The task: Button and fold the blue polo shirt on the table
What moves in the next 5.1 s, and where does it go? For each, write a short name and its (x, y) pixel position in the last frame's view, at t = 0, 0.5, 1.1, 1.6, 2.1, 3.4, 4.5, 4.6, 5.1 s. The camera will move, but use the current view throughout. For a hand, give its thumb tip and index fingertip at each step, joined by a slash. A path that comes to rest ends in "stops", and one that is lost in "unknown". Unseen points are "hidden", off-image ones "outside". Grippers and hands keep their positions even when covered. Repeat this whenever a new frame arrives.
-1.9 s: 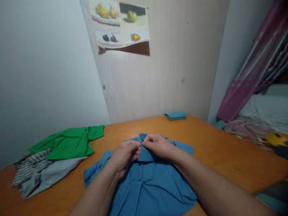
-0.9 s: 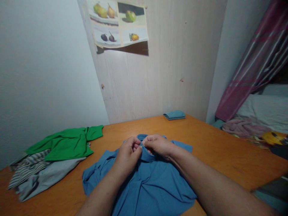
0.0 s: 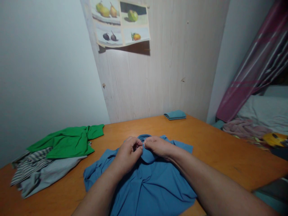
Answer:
left hand: (143, 148)/(143, 147) (143, 148)/(144, 149) (141, 147)/(136, 152) (139, 147)/(136, 151) (138, 149)/(137, 150) (140, 152)/(139, 148) (144, 148)/(146, 145) (144, 148)/(147, 145) (142, 148)/(145, 147)
right hand: (146, 147)/(149, 148) (144, 147)/(146, 150) (138, 155)/(140, 146) (142, 149)/(139, 150) (142, 150)/(140, 149) (141, 147)/(143, 148) (145, 143)/(147, 145) stops

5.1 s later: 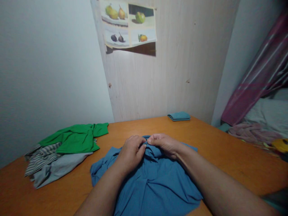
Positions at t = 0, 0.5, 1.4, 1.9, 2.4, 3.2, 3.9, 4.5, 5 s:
left hand: (147, 147)/(149, 146) (147, 149)/(148, 149) (147, 144)/(146, 145) (147, 149)/(146, 146) (148, 151)/(147, 148) (145, 146)/(144, 150) (148, 146)/(145, 146) stops
right hand: (148, 142)/(151, 145) (148, 143)/(151, 147) (147, 139)/(150, 141) (147, 143)/(150, 145) (150, 146)/(149, 145) (149, 148)/(149, 148) (148, 145)/(150, 146) stops

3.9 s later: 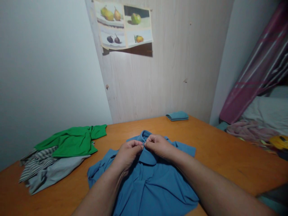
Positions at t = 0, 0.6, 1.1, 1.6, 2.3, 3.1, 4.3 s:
left hand: (145, 147)/(143, 147) (144, 146)/(142, 146) (143, 146)/(142, 146) (146, 147)/(145, 145) (144, 150)/(145, 149) (145, 150)/(145, 151) (145, 154)/(141, 156)
right hand: (147, 146)/(149, 147) (147, 145)/(149, 147) (147, 145)/(149, 148) (146, 145)/(148, 147) (147, 147)/(149, 150) (148, 150)/(151, 151) (146, 155)/(148, 157)

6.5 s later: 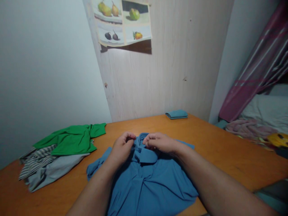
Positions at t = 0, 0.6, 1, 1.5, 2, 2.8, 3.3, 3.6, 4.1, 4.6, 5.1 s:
left hand: (134, 141)/(136, 139) (135, 145)/(138, 147) (139, 150)/(142, 137) (140, 140)/(145, 140) (141, 147)/(144, 136) (141, 142)/(144, 137) (139, 144)/(140, 148) (140, 145)/(142, 150) (142, 145)/(139, 153) (141, 145)/(139, 152) (134, 141)/(132, 145)
right hand: (148, 147)/(145, 147) (152, 144)/(149, 146) (153, 138)/(152, 139) (152, 141)/(150, 143) (152, 140)/(150, 140) (147, 139)/(148, 140) (154, 143)/(151, 144) (151, 144)/(150, 146) (150, 145)/(151, 147) (152, 145)/(151, 147) (155, 138)/(150, 135)

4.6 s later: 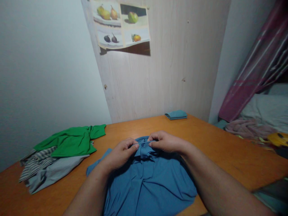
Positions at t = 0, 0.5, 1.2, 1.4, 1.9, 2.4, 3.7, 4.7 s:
blue polo shirt: (147, 181) (147, 181) (148, 180) (149, 179) (148, 175) (146, 178) (148, 184) (150, 181)
left hand: (140, 146)/(138, 153) (133, 142)/(132, 146) (126, 135)/(128, 139) (131, 138)/(131, 142) (120, 137)/(123, 137) (126, 132)/(130, 140) (119, 141)/(118, 139) (136, 155)/(139, 155)
right hand: (152, 146)/(151, 148) (154, 139)/(149, 136) (154, 129)/(157, 136) (151, 137)/(157, 142) (158, 129)/(156, 128) (156, 124)/(159, 130) (155, 150)/(154, 150) (155, 139)/(155, 139)

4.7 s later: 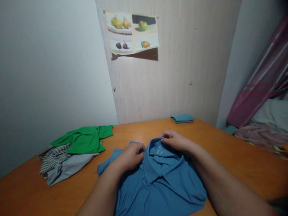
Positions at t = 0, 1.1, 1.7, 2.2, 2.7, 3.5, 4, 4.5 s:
left hand: (144, 156)/(147, 155) (135, 150)/(135, 148) unknown
right hand: (163, 141)/(162, 141) (164, 151)/(165, 151) (161, 133)/(160, 134) (162, 134)/(160, 129) (166, 127)/(166, 125) (160, 137)/(159, 133) (161, 133)/(163, 133) (161, 135)/(162, 134)

